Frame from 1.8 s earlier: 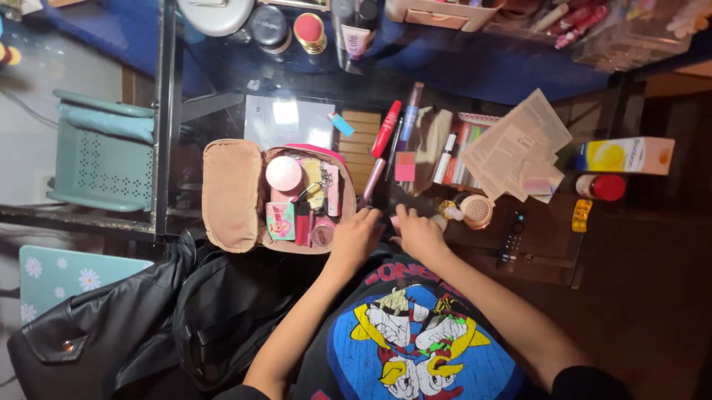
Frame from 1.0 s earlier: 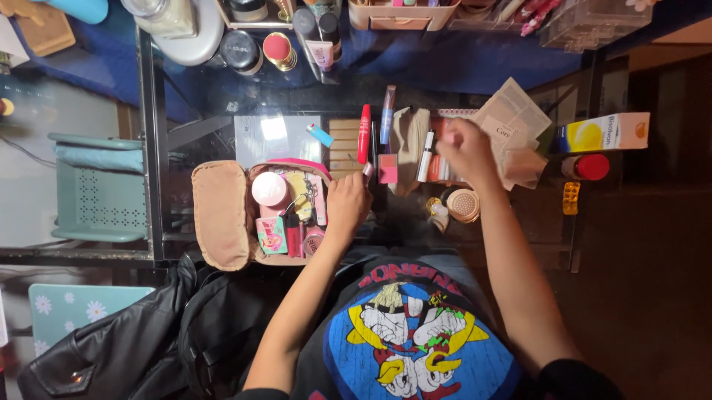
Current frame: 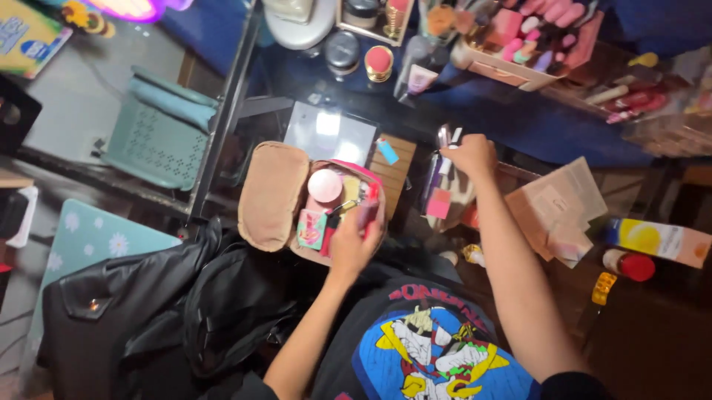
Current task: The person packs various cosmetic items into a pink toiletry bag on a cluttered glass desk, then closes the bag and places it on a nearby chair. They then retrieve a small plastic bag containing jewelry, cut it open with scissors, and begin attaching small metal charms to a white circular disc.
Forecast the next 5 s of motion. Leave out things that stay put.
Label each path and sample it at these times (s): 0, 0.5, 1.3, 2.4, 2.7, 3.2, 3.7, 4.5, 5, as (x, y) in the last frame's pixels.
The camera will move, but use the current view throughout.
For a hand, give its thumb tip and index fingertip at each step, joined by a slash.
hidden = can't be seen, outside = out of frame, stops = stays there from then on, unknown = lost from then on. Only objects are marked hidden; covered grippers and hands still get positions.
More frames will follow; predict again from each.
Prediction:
red mascara tube: (372, 206) (326, 225) stops
metallic mauve cosmetic tube: (363, 213) (325, 213) hidden hidden hidden hidden hidden hidden hidden
blue and mauve cosmetic tube: (438, 161) (368, 208) (316, 222) hidden hidden hidden hidden hidden hidden
white cosmetic tube with black cap: (449, 152) (385, 201) (335, 222) hidden hidden hidden hidden hidden hidden
pale pink rectangular lip gloss: (364, 208) (364, 208) (364, 208) (364, 208) (364, 208) (365, 203) (358, 220) (361, 194) (350, 212)
left hand: (374, 221)/(364, 204) (325, 224)/(325, 213) (326, 233)/(316, 220) (348, 239)/(324, 211) (349, 237)/(326, 210) (350, 232)/(326, 203) (353, 232)/(321, 200) (352, 231)/(329, 200) (358, 243)/(353, 216)
right hand: (441, 151)/(458, 148) (375, 200)/(381, 196) (347, 234)/(346, 228) (356, 185)/(358, 177) (347, 174)/(352, 168) (362, 178)/(357, 171) (358, 209)/(364, 200) (350, 217)/(355, 207) (434, 204)/(433, 183)

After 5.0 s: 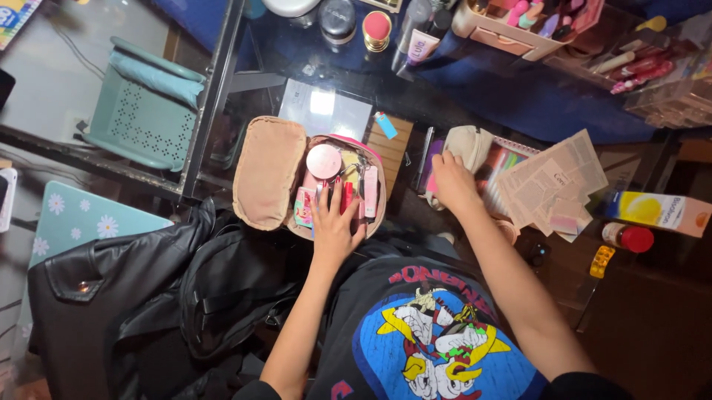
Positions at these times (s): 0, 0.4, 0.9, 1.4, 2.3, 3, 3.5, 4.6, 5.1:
small pink blush case: (435, 181) (377, 174) (304, 172) (307, 177) stops
light blue lighter: (385, 126) (385, 126) (385, 126) (385, 126) (385, 126) (313, 156) hidden hidden hidden
left hand: (363, 227)/(358, 199) (343, 210)/(309, 186) (338, 207)/(311, 178) (333, 204)/(311, 176) (341, 209)/(320, 179) (330, 184)/(309, 163) (326, 198)/(321, 185) (294, 215)/(284, 197) (282, 215)/(274, 209)
right hand: (439, 187)/(439, 165) (374, 193)/(377, 156) (304, 189)/(307, 169) (333, 166)/(337, 149) (368, 148)/(376, 145) (328, 156)/(317, 148) (304, 174)/(307, 171) (340, 189)/(339, 183) (291, 201)/(293, 200)

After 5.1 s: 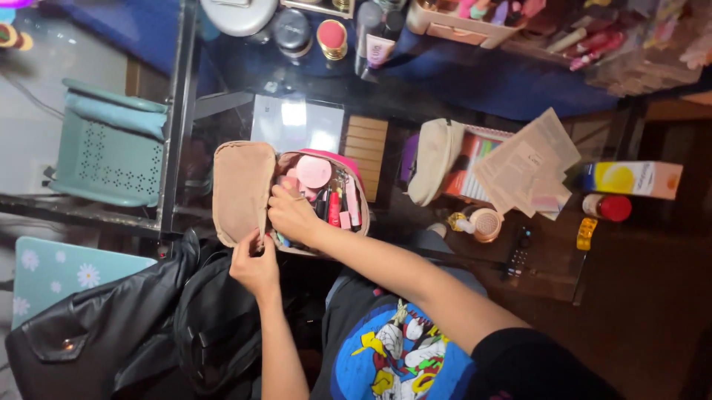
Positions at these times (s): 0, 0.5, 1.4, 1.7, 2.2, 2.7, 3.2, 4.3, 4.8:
pink toiletry bag with beige lining: (316, 202) (317, 203) (307, 211) (305, 206) (308, 203) (306, 199) (318, 206) (333, 227) (332, 196)
blue and mauve cosmetic tube: (294, 219) (297, 217) (296, 233) (296, 233) (296, 233) (296, 233) hidden hidden hidden
small gold and white bottle: (458, 222) (461, 222) (275, 180) (278, 172) (287, 168) (287, 168) hidden hidden hidden
left hand: (266, 234)/(256, 230) (307, 230)/(290, 215) (289, 206)/(274, 192) (285, 213)/(275, 204) (239, 241)/(243, 238) (233, 231)/(238, 214) (291, 204)/(282, 189) (373, 206)/(375, 198) (332, 139)/(325, 142)
right hand: (273, 218)/(275, 216) (457, 238)/(456, 208) (282, 185)/(268, 175) (275, 199)/(267, 193) (303, 197)/(287, 191) (352, 174)/(355, 177) (364, 162)/(360, 149) (397, 203)/(391, 200) (393, 188)/(391, 183)

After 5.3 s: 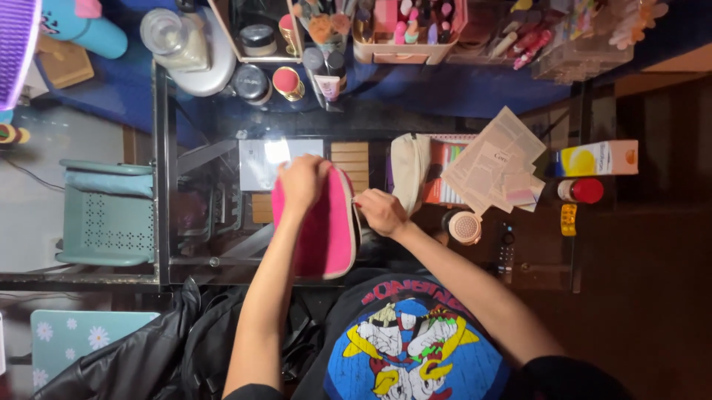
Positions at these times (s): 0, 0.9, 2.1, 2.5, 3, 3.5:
pink toiletry bag with beige lining: (317, 220) (318, 220) outside outside outside outside
black leather jacket: (133, 356) (133, 356) (133, 356) (55, 399) outside hidden
black office chair: hidden hidden (299, 390) (293, 361) outside outside
left hand: (328, 164)/(324, 165) (335, 161)/(329, 164) outside outside outside outside
right hand: (362, 201)/(357, 198) (388, 228)/(383, 221) (314, 295)/(304, 296) (263, 340)/(256, 338) (259, 385)/(253, 387) (285, 297)/(278, 296)

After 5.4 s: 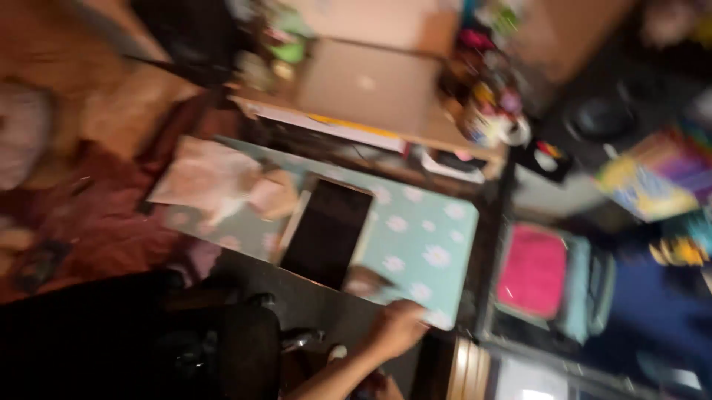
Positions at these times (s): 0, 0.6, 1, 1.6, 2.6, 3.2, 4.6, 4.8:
small clear plastic bag with white card: hidden (259, 223) (430, 366) (495, 321) (492, 305) outside outside outside
pink-handled scissors: (476, 40) (476, 40) (476, 40) (476, 40) (419, 34) outside outside outside
left hand: (426, 322)/(430, 309) (259, 239)/(256, 241) (430, 355)/(427, 347) (412, 195)/(413, 191) (364, 35)/(362, 38) outside outside outside
right hand: (368, 394)/(356, 372) (354, 299)/(351, 287) (438, 355)/(443, 341) (522, 332)/(518, 328) (516, 325)/(515, 321) outside outside outside

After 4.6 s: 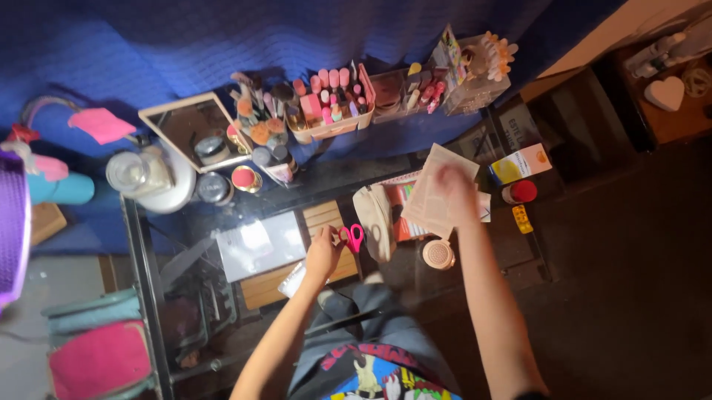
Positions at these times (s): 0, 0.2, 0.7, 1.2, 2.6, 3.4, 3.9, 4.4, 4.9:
small clear plastic bag with white card: (294, 280) (294, 280) (294, 280) (294, 280) (279, 275) (270, 285) (290, 271) (294, 279) (300, 280)
pink-handled scissors: (354, 240) (357, 233) (355, 227) (352, 227) (334, 239) (330, 245) (341, 250) (361, 268) (351, 289)
clear jewelry box with white disc: hidden hidden hidden (481, 111) (226, 282) stops
left hand: (345, 240)/(335, 231) (347, 237)/(336, 224) (346, 232)/(330, 226) (345, 231)/(329, 227) (203, 307)/(199, 296) (240, 304)/(233, 289) (289, 285)/(275, 260) (289, 276)/(294, 272) (292, 276)/(292, 257)
right hand: (447, 173)/(447, 171) (496, 121)/(490, 119) (483, 114)/(485, 113) (483, 134)/(481, 129) (295, 292)/(295, 282) (324, 257)/(313, 246) (343, 254)/(340, 248) (355, 281)/(356, 272) (344, 305)/(343, 294)

